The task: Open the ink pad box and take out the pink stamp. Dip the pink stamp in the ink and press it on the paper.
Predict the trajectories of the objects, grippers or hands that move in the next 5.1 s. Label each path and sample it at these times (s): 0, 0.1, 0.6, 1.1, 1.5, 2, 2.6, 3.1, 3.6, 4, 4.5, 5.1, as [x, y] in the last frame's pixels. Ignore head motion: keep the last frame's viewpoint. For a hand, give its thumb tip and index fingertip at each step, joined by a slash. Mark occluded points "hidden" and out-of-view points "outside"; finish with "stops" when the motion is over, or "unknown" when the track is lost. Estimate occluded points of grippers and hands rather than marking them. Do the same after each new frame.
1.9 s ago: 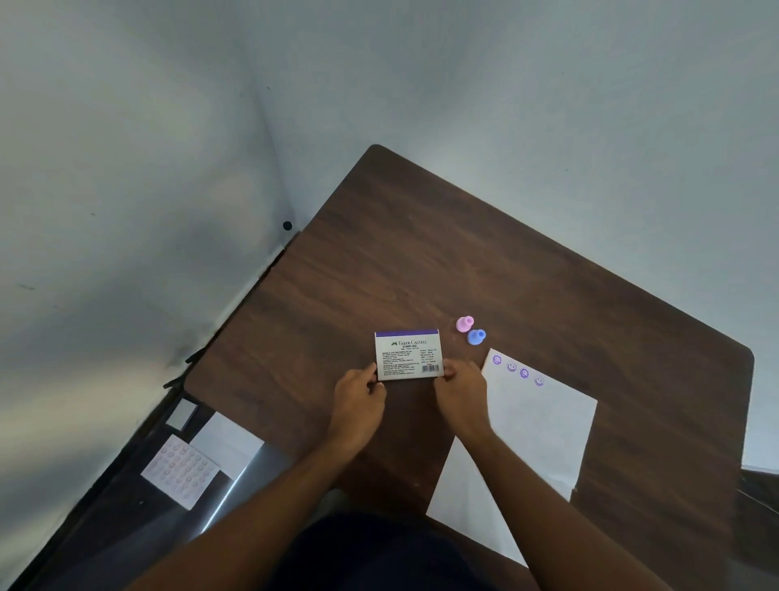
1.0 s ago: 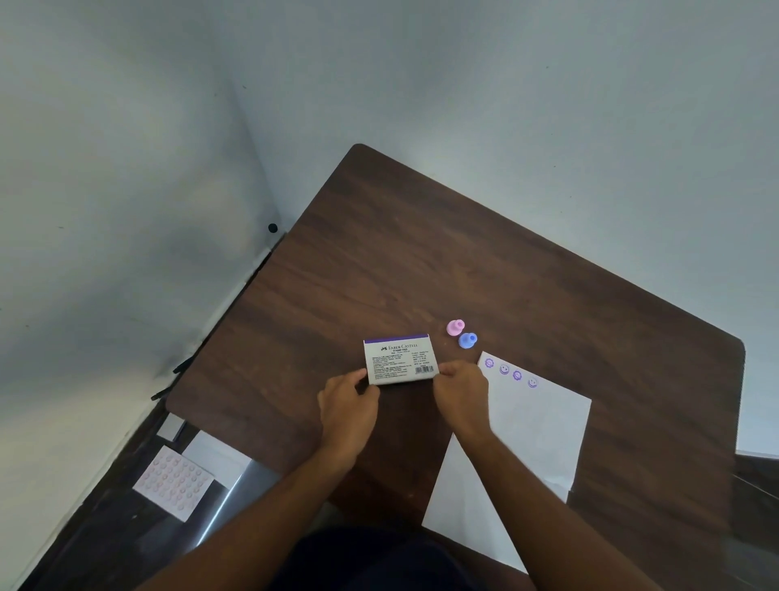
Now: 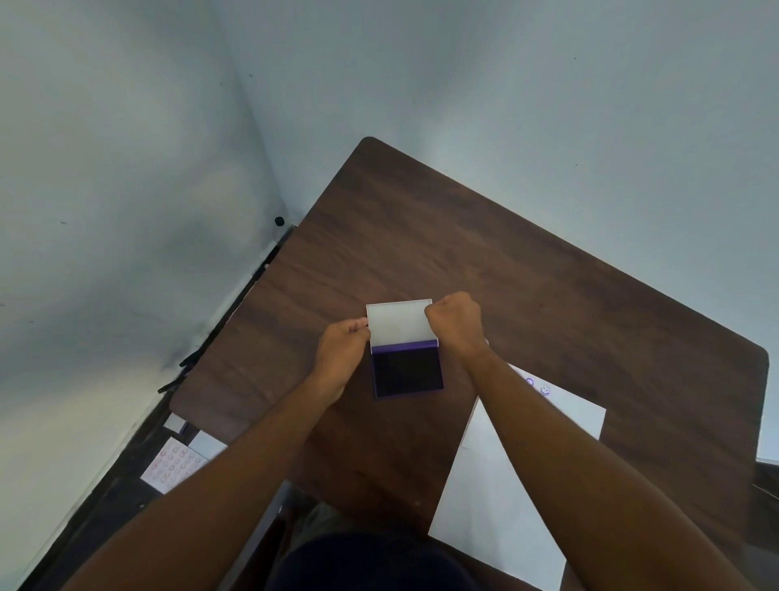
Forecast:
pink stamp: hidden hidden hidden [463, 324] [448, 348] [452, 369] [448, 375] [430, 376] [426, 376] [427, 370] [424, 366] [423, 365]
pink stamp cap: hidden hidden hidden [458, 329] [441, 347] [444, 369] [433, 373] [365, 392] [336, 393] [338, 390] hidden hidden
left hand: [367, 327]/[375, 320] [368, 327]/[374, 320] [376, 334]/[381, 326] [385, 346]/[397, 340] [436, 357]/[428, 328] [447, 373]/[441, 355] [438, 381]/[434, 360] [369, 402]/[361, 382] [337, 395]/[333, 387] [353, 386]/[350, 373] [417, 386]/[410, 354] [427, 386]/[416, 344]
right hand: [434, 308]/[434, 320] [431, 308]/[432, 319] [458, 323]/[474, 313] [462, 323]/[468, 325] [454, 346]/[449, 340] [459, 364]/[444, 365] [455, 371]/[443, 369] [441, 373]/[423, 372] [436, 373]/[416, 370] [436, 370]/[414, 360] [433, 363]/[409, 353] [430, 362]/[405, 350]

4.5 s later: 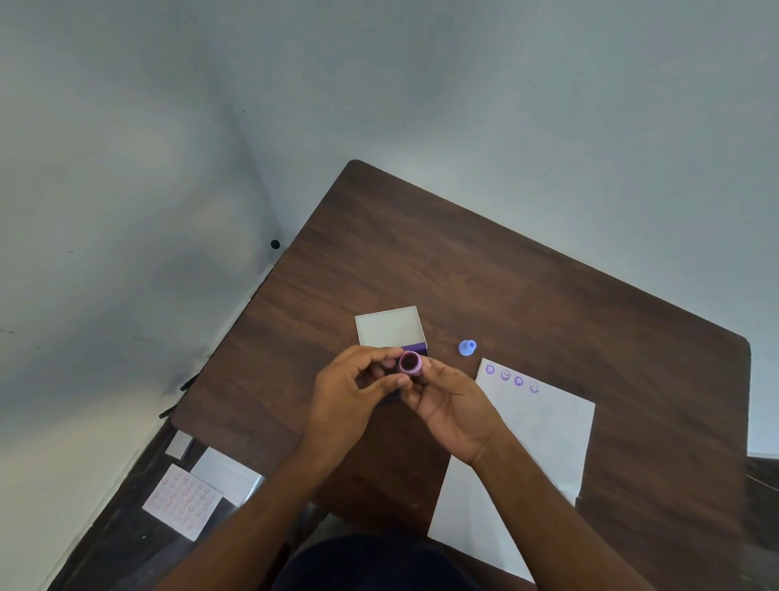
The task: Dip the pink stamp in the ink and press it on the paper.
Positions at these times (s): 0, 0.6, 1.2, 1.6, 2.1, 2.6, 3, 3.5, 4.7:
pink stamp: [411, 363] [410, 362] [409, 361] [409, 359] [405, 361] [387, 366] [384, 370] [383, 370] [548, 413]
left hand: [404, 380]/[396, 351] [413, 379]/[401, 342] [415, 373]/[398, 345] [414, 372]/[395, 344] [396, 381]/[379, 352] [385, 398]/[365, 349] [384, 397]/[366, 349] [383, 396]/[365, 352] [421, 410]/[420, 384]
right hand: [420, 360]/[397, 353] [417, 359]/[393, 350] [412, 361]/[388, 355] [412, 359]/[389, 351] [415, 361]/[398, 362] [386, 374]/[392, 360] [378, 383]/[384, 363] [379, 389]/[385, 364] [552, 409]/[543, 412]

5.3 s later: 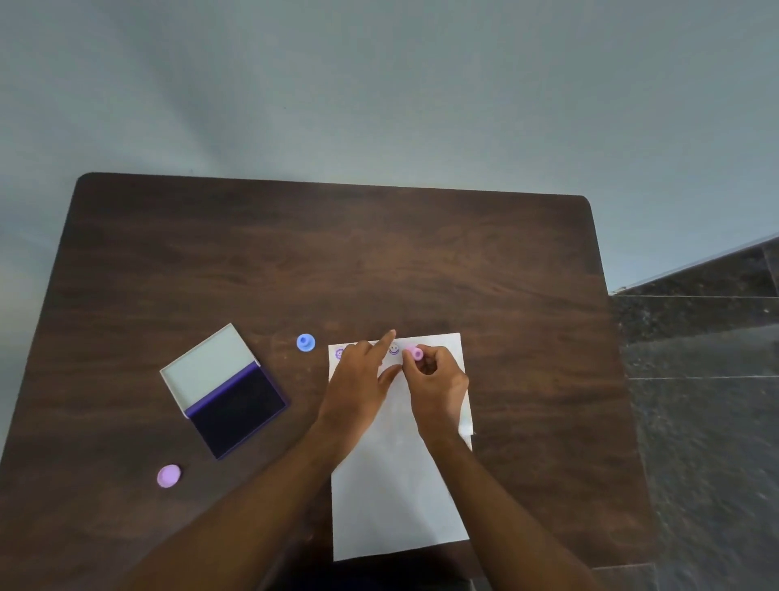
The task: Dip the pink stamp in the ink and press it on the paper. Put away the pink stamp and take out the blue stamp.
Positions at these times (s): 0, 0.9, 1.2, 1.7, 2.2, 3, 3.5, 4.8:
pink stamp: [415, 353] [414, 346] [410, 341] [416, 343] [414, 344] [437, 400] [326, 429] [198, 476]
left hand: [402, 363]/[389, 326] [395, 368]/[393, 334] [394, 365]/[390, 330] [399, 368]/[393, 331] [398, 370]/[391, 339] [392, 359]/[380, 334] [285, 438]/[282, 422] [152, 483]/[154, 474]
right hand: [410, 349]/[412, 354] [411, 343]/[411, 348] [410, 336]/[413, 349] [409, 339]/[416, 348] [409, 339]/[415, 349] [431, 393]/[437, 395] [334, 417]/[333, 416] [214, 459]/[213, 462]

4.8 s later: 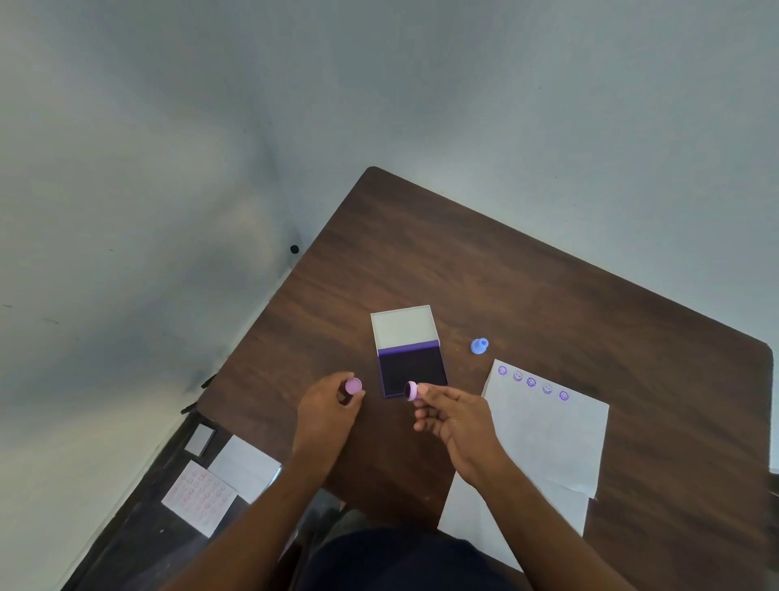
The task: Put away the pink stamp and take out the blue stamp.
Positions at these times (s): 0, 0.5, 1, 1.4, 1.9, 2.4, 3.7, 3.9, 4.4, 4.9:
pink stamp: [416, 391] [407, 392] [406, 388] [413, 386] [435, 361] [468, 333] stops
pink stamp cap: [353, 386] [395, 394] [399, 388] [405, 386] [424, 361] [463, 336] stops
blue stamp: [480, 345] [480, 345] [480, 345] [480, 345] [480, 345] [480, 345] [489, 346] [489, 347] [470, 359] [467, 371]
blue stamp cap: [477, 350] [477, 350] [477, 350] [477, 350] [477, 350] [477, 350] [483, 347] [481, 349] [458, 359] [455, 369]
left hand: [358, 384]/[352, 380] [392, 407]/[383, 387] [394, 395]/[392, 389] [407, 393]/[404, 386] [414, 383]/[402, 354] [452, 352]/[446, 340] [454, 354]/[451, 347] [456, 363]/[451, 354] [464, 367]/[458, 348] [462, 382]/[453, 359]
right hand: [423, 387]/[415, 390] [415, 386]/[410, 390] [414, 384]/[407, 385] [418, 377]/[407, 390] [435, 361]/[434, 360] [470, 324]/[471, 343] [485, 340]/[494, 345] [484, 345]/[493, 348] [468, 358]/[465, 356] [469, 369]/[457, 362]

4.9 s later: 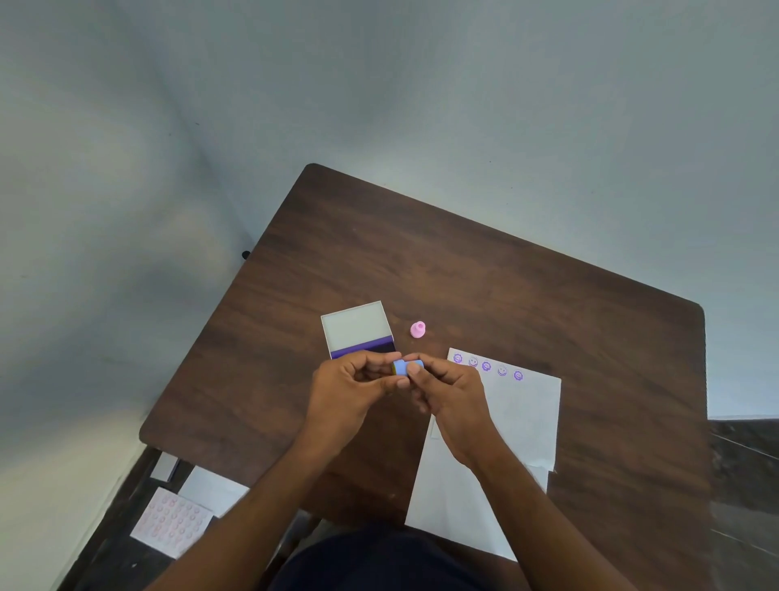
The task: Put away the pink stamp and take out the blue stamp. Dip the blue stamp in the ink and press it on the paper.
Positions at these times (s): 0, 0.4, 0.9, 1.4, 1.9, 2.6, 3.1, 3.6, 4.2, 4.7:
blue stamp: [411, 367] [410, 364] [389, 364] [348, 372] [351, 372] [374, 373] [374, 368] [376, 356] [363, 366] [363, 367]
blue stamp cap: [399, 367] [395, 365] [352, 371] [296, 402] [292, 398] stops
left hand: [406, 378]/[398, 355] [403, 378]/[397, 354] [361, 382]/[351, 361] [299, 405]/[292, 392] [296, 404]/[286, 389] [380, 387]/[368, 359] [381, 379]/[369, 354] [359, 385]/[342, 352] [357, 392]/[331, 347] [356, 391]/[331, 347]
right hand: [412, 364]/[404, 358] [416, 361]/[404, 358] [394, 359]/[381, 361] [357, 367]/[340, 370] [361, 366]/[342, 372] [376, 370]/[356, 366] [377, 367]/[358, 362] [383, 355]/[374, 358] [355, 384]/[364, 362] [357, 388]/[361, 363]

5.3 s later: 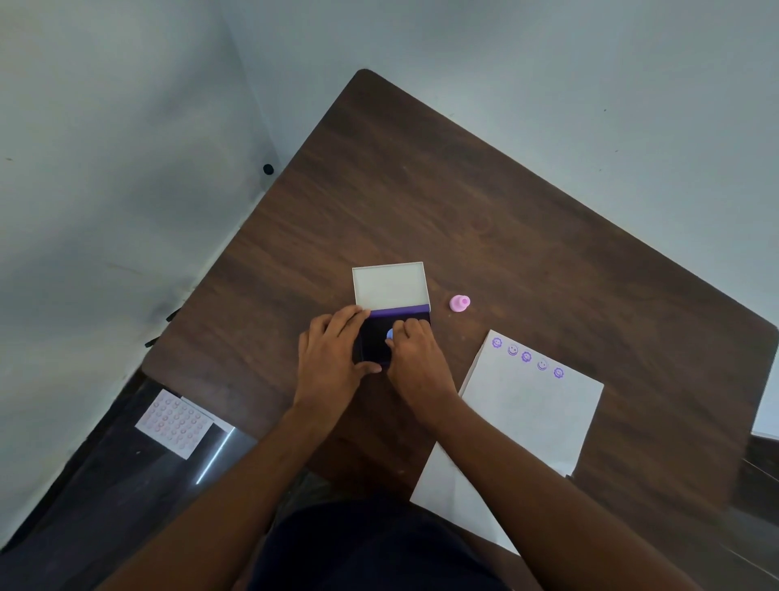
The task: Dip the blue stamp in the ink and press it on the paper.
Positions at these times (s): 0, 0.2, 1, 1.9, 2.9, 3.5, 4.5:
blue stamp: [391, 335] [390, 334] [542, 393] [588, 387] [579, 379] [576, 379] [586, 382]
left hand: [380, 363]/[360, 308] [380, 364]/[361, 308] [475, 368]/[471, 346] [573, 388]/[571, 359] [566, 381]/[565, 362] [567, 382]/[566, 362] [562, 387]/[567, 363]
right hand: [383, 355]/[390, 326] [383, 356]/[389, 326] [534, 393]/[540, 391] [583, 385]/[587, 387] [575, 376]/[574, 380] [571, 369]/[577, 378] [578, 374]/[579, 383]

